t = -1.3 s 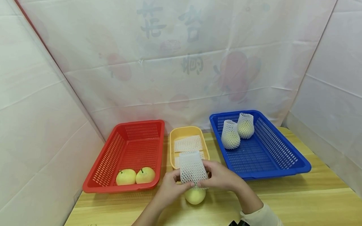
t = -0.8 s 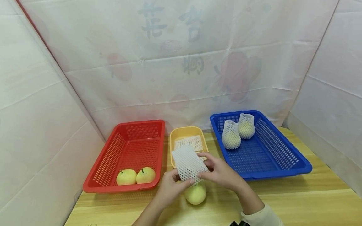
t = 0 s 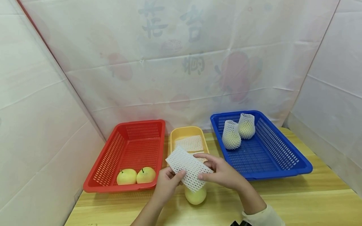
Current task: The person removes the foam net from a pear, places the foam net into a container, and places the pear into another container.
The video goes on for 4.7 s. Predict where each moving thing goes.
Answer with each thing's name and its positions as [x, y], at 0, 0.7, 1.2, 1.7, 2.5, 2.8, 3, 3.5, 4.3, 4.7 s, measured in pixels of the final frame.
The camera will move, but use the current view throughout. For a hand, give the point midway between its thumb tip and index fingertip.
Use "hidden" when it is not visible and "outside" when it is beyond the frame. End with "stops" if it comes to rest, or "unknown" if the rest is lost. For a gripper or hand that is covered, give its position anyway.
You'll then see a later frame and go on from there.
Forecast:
white foam net: [189, 168] [190, 176] [191, 167] [194, 154] [190, 154] [191, 154] [190, 156] stops
left hand: [188, 174] [179, 162] [181, 162] [179, 159] [189, 162] [193, 165] [193, 166] [194, 165] [201, 173] [205, 189]
right hand: [199, 168] [199, 174] [205, 155] [209, 146] [199, 147] [199, 150] [199, 151] [196, 165] [197, 163] [197, 174]

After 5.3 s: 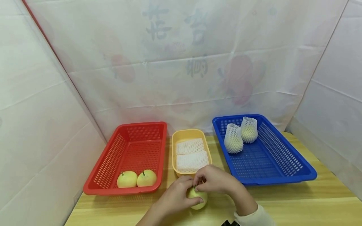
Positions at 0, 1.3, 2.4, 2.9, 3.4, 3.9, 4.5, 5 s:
yellow pear: [197, 198] [184, 172] [125, 159] [144, 153] [146, 156] [146, 158] [146, 158] [145, 164]
left hand: [205, 195] [184, 168] [133, 154] [151, 151] [155, 156] [154, 155] [154, 157] [152, 152]
right hand: [198, 193] [186, 171] [133, 162] [147, 155] [148, 162] [148, 164] [147, 165] [157, 158]

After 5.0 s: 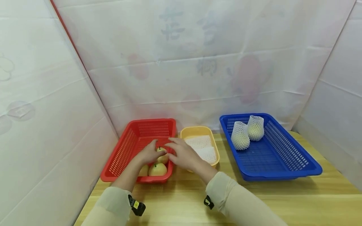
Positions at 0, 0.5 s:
left hand: [163, 146] [185, 141]
right hand: [168, 151] [201, 127]

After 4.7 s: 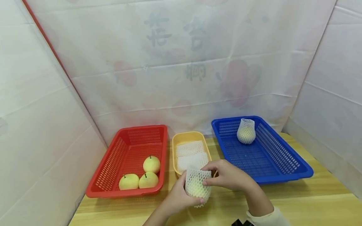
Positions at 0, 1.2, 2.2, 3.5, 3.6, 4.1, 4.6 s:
yellow pear: [198, 190] [196, 198] stops
left hand: [204, 187] [198, 184] [196, 183] [197, 189] stops
right hand: [203, 181] [199, 187] [202, 188] [200, 189] stops

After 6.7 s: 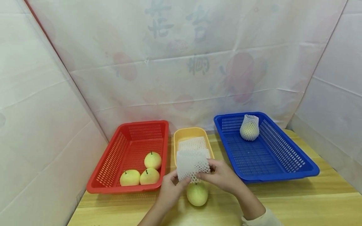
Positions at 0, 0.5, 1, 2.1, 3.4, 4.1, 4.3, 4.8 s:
white foam net: [192, 164] [193, 167] [193, 175] [191, 152] [191, 145] stops
left hand: [193, 175] [192, 176] [190, 173] [184, 148] [192, 153] [198, 157] stops
right hand: [199, 175] [203, 175] [199, 175] [202, 148] [202, 136] [198, 140] [196, 149] [195, 156]

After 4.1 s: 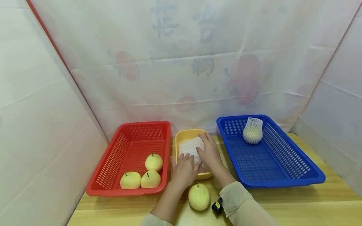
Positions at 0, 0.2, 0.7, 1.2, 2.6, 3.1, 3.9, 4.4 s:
yellow pear: [199, 196] [199, 196] [199, 196] [199, 196] [199, 199] [201, 193] [201, 185] [195, 178]
left hand: [200, 160] [200, 161] [198, 163] [199, 162] [202, 166] [203, 170] [208, 179] [199, 171]
right hand: [200, 143] [198, 151] [197, 159] [196, 156] [200, 193] [203, 185] [204, 177] [199, 169]

